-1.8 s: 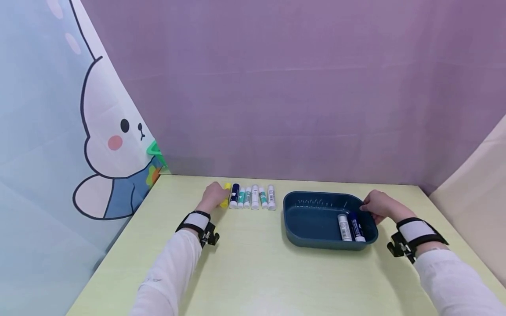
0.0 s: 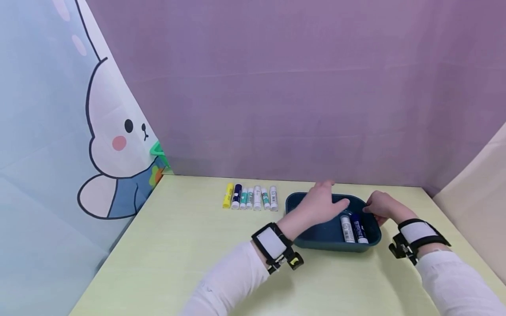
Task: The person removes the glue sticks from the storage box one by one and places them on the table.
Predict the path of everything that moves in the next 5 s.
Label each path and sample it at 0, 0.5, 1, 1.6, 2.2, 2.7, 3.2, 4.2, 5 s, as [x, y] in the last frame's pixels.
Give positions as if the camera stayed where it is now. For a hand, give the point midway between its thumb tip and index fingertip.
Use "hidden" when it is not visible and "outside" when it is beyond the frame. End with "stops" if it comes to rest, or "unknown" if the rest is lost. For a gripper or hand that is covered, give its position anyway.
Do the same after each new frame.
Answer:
white glue stick: [347, 229] [347, 229] [348, 229] [349, 229] [349, 228] [349, 228] [348, 228] [343, 226] [338, 219]
left hand: [340, 191] [353, 205] [351, 215] [346, 218] [346, 221] [351, 228] [352, 228] [348, 230] [342, 218]

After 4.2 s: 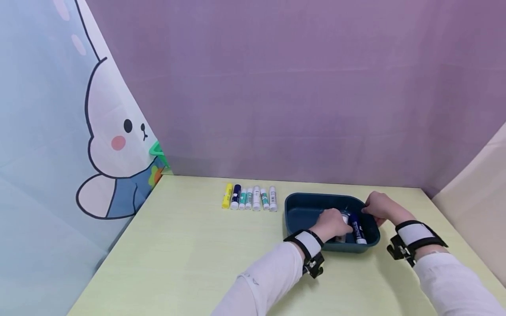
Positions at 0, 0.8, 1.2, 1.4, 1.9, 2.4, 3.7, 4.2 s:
white glue stick: [342, 226] [337, 220] [321, 204] [312, 190] [289, 188] [269, 203] [264, 225] [264, 225]
left hand: [347, 231] [341, 219] [325, 202] [314, 191] [290, 185] [269, 200] [262, 221] [263, 222]

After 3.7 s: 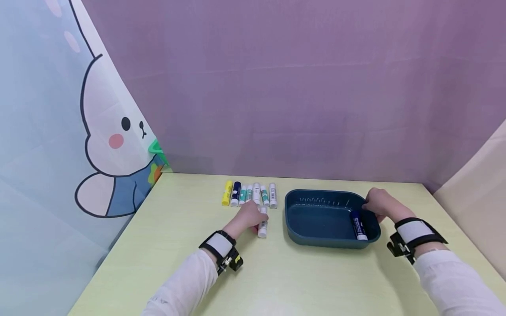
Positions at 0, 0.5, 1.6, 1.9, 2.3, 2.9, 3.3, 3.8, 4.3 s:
left hand: [262, 218] [263, 219] [264, 221] [263, 217] [271, 196] [309, 189] [336, 198] [357, 212] [357, 216]

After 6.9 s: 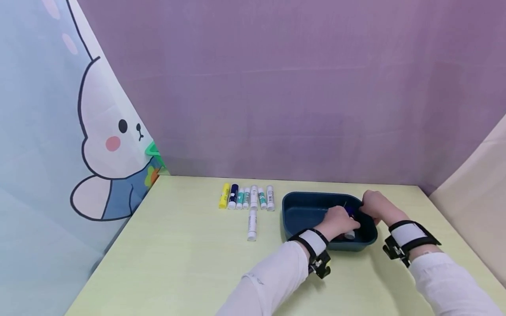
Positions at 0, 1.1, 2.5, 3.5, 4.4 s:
dark blue glue stick: [349, 223] [294, 189] [241, 220] [244, 223] hidden
left hand: [353, 226] [294, 193] [241, 222] [243, 227] unknown

